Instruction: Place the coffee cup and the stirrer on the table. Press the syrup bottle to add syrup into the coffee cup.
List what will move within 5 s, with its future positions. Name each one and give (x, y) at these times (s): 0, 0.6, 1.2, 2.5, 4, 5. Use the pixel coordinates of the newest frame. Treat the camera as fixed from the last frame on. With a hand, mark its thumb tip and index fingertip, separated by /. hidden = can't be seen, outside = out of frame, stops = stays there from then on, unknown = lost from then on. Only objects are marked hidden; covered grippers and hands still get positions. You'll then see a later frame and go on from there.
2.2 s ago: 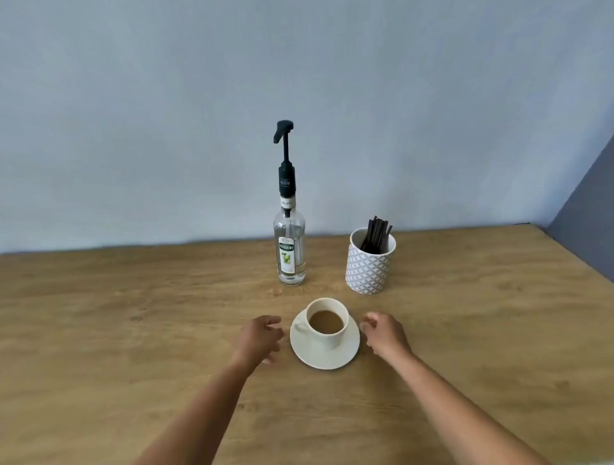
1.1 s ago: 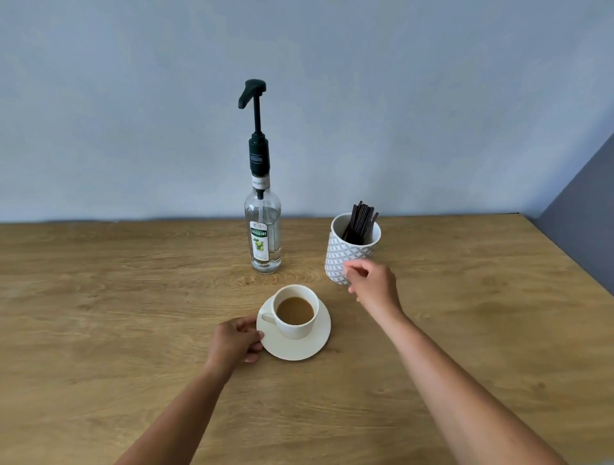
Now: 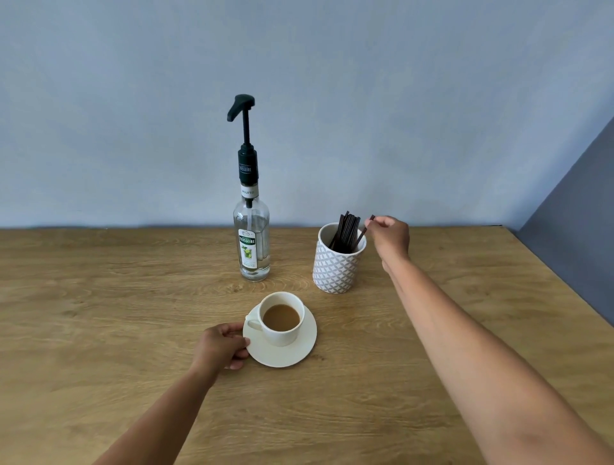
white coffee cup: (281, 318) (281, 318) (281, 318) (277, 321) (228, 163) (232, 151)
dark brown stirrer: (362, 235) (323, 310) (304, 331) (282, 290) stops
left hand: (246, 345)/(248, 330) (244, 348)/(248, 333) (241, 350)/(245, 336) (253, 328)/(252, 325) (199, 155)/(202, 167) (200, 141)/(206, 156)
right hand: (367, 221)/(367, 223) (324, 264)/(321, 260) (301, 296)/(300, 296) (270, 352)/(288, 300) (257, 62)/(262, 99) (223, 108)/(227, 117)

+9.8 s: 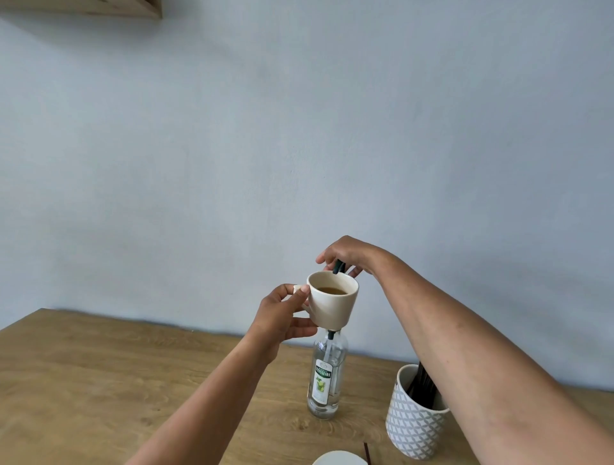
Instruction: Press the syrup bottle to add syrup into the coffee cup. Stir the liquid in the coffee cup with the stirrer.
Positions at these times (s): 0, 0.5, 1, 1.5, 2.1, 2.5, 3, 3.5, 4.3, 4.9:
white coffee cup: (332, 298) (330, 300) (331, 338) (341, 414) outside outside stops
dark brown stirrer: (367, 454) (367, 454) (367, 454) (367, 454) (367, 454) (367, 454) (367, 454) outside outside outside
left hand: (308, 287)/(307, 297) (308, 290)/(306, 300) (307, 330)/(305, 339) (315, 411)/(312, 416) outside outside outside outside outside outside
right hand: (326, 262)/(322, 264) (328, 232)/(329, 245) (371, 320)/(359, 309) (344, 447)/(345, 398) outside/(351, 456) outside outside/(376, 446) outside (419, 434)/(416, 429) outside

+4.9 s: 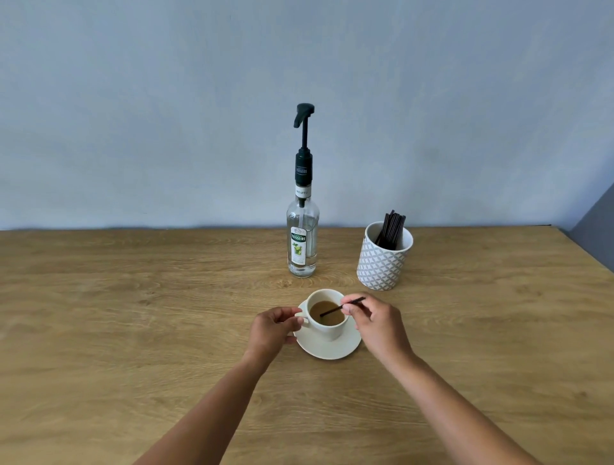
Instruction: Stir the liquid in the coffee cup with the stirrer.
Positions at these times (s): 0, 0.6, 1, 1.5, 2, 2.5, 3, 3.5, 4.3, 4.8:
dark brown stirrer: (342, 307) (341, 305) (331, 308) (330, 312) (332, 314) (339, 314) (342, 313) (343, 313) (336, 313) (335, 312)

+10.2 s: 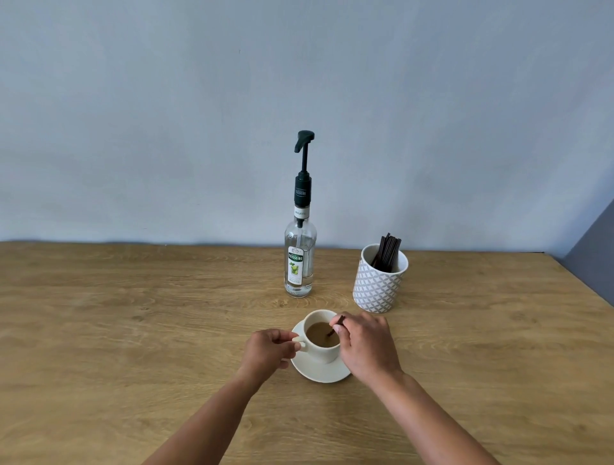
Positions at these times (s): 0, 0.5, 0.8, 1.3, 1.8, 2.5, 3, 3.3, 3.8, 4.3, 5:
dark brown stirrer: (335, 327) (336, 327) (332, 331) (334, 329) (336, 329) (325, 331) (325, 329) (341, 327) (347, 334) (349, 339) (359, 348)
left hand: (298, 348)/(297, 343) (298, 348)/(296, 344) (298, 348)/(296, 344) (299, 349)/(297, 343) (298, 348)/(297, 344) (298, 349)/(297, 344) (301, 345)/(296, 335) (273, 345)/(274, 338) (287, 373)/(275, 351) (287, 375)/(275, 352) (287, 392)/(276, 362)
right hand: (338, 324)/(330, 323) (339, 326)/(330, 323) (336, 324)/(328, 322) (338, 325)/(330, 323) (338, 325)/(332, 324) (330, 327)/(320, 325) (328, 324)/(319, 323) (344, 325)/(337, 324) (347, 337)/(337, 335) (354, 338)/(345, 334) (369, 352)/(360, 343)

